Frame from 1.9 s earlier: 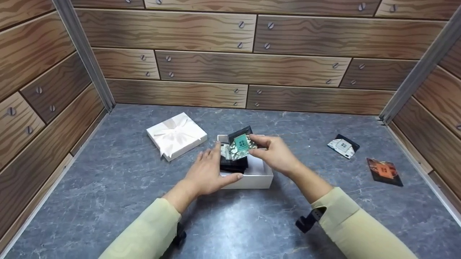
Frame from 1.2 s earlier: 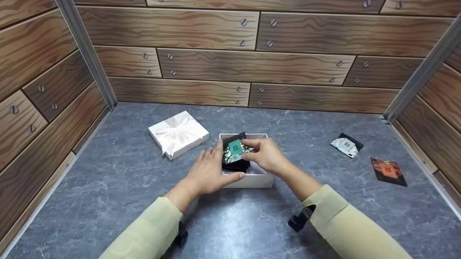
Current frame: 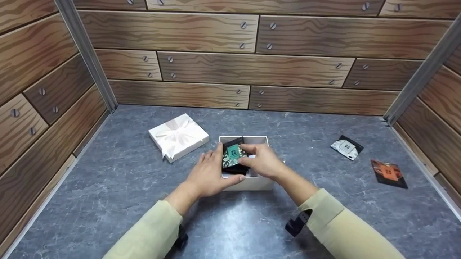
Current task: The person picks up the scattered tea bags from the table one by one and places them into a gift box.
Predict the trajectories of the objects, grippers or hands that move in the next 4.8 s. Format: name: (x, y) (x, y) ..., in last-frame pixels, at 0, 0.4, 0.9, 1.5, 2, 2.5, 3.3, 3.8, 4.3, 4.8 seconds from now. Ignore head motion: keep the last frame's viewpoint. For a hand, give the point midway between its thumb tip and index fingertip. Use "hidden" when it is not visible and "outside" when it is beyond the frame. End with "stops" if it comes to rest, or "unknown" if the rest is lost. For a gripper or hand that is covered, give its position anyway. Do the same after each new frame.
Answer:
right hand: (245, 155) (245, 157) (249, 155) (259, 145) (319, 129) (374, 143) (388, 167) stops

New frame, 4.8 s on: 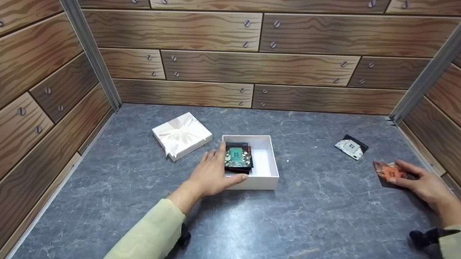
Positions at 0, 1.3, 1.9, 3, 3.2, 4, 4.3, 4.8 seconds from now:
orange and black tea bag: (390, 174) (389, 165) (336, 138) (253, 144) (246, 147) (237, 150) stops
right hand: (396, 169) (394, 163) (350, 140) (265, 147) (259, 149) (247, 151) stops

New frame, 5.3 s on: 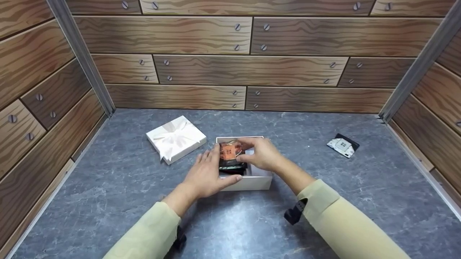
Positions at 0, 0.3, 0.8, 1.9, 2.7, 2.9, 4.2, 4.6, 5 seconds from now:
white and black tea bag: (343, 145) (343, 145) (343, 145) (343, 145) (340, 142) (340, 142) (345, 146) (342, 149) (333, 147)
right hand: (243, 151) (248, 148) (296, 124) (356, 144) (351, 147) (351, 148) (352, 150) (353, 152) (344, 149)

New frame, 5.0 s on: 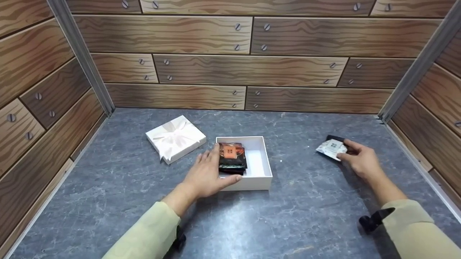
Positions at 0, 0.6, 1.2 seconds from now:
white and black tea bag: (333, 147) (297, 136) (244, 144)
right hand: (343, 149) (309, 139) (257, 145)

